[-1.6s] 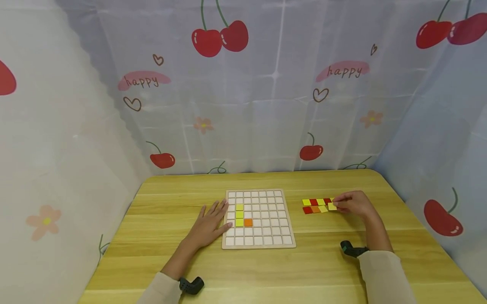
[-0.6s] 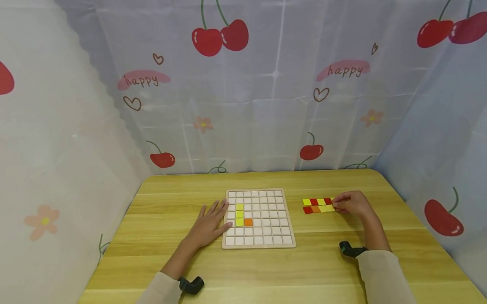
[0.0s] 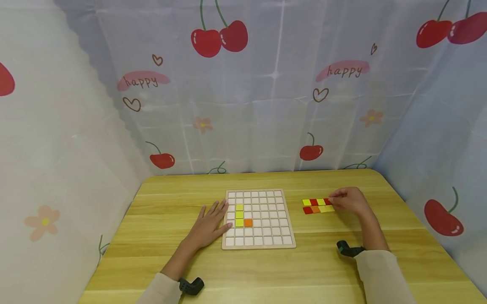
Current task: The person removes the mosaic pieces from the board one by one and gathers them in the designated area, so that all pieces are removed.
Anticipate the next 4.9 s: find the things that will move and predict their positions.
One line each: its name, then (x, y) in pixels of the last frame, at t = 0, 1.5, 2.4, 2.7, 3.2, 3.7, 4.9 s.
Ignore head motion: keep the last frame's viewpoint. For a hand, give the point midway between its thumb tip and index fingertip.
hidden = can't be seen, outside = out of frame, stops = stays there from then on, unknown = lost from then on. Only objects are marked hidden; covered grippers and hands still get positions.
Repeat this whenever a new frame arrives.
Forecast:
orange mosaic tile: (248, 223) (248, 223) (248, 223) (248, 223) (248, 223) (249, 222) (256, 217)
right hand: (331, 199) (286, 203) (257, 219) (253, 221) (252, 223) (252, 222) (259, 216)

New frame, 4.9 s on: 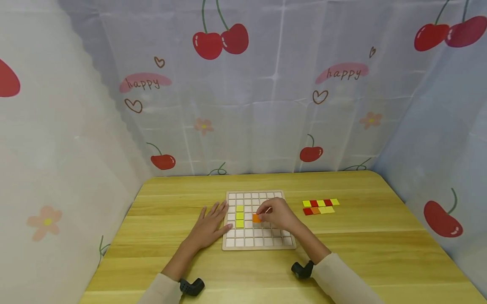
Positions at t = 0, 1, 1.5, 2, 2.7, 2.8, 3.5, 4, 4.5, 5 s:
orange mosaic tile: (256, 218) (277, 208) (287, 203) (296, 199) (307, 196) (309, 196) (319, 196) (325, 198) (333, 201) (338, 204)
right hand: (259, 216) (282, 206) (291, 200) (301, 195) (312, 192) (313, 192) (323, 191) (329, 193) (337, 195) (343, 200)

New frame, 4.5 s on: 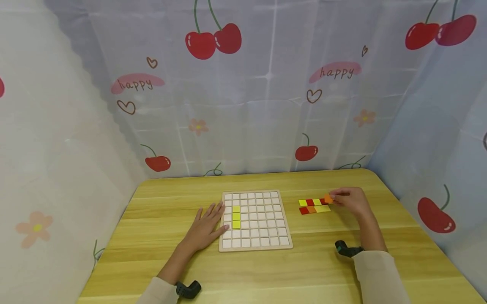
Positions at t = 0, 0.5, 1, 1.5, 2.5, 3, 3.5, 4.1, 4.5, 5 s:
right hand: (332, 194) (338, 199) (340, 202) (340, 203) (338, 199) (327, 195) (308, 194) (289, 200) (278, 205) (267, 212)

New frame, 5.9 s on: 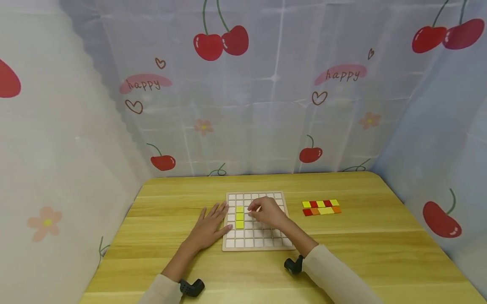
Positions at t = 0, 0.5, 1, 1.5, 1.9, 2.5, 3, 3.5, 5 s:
pale yellow mosaic tile: (240, 209) (240, 209) (239, 210) (240, 210) (240, 210) (241, 210) (250, 211) (260, 215) (292, 212)
right hand: (251, 213) (245, 209) (242, 208) (242, 208) (242, 208) (244, 208) (252, 210) (262, 214) (295, 210)

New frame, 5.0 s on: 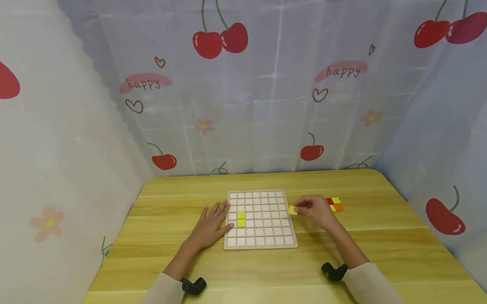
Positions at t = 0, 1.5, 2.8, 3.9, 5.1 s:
pale yellow mosaic tile: (293, 210) (314, 214) (312, 217) stops
right hand: (297, 208) (316, 212) (316, 215) (307, 207) (284, 215)

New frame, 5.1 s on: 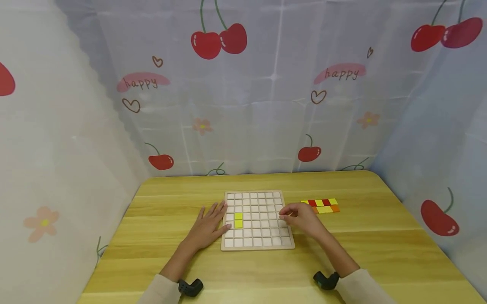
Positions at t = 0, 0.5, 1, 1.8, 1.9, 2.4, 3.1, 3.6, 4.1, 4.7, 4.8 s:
bright yellow mosaic tile: (238, 216) (238, 216) (238, 216) (238, 216) (238, 216) (238, 216) (238, 216) (238, 216) (240, 216) (249, 218) (251, 218)
right hand: (282, 217) (266, 221) (255, 219) (244, 215) (243, 215) (241, 215) (242, 213) (241, 213) (243, 213) (252, 215) (253, 216)

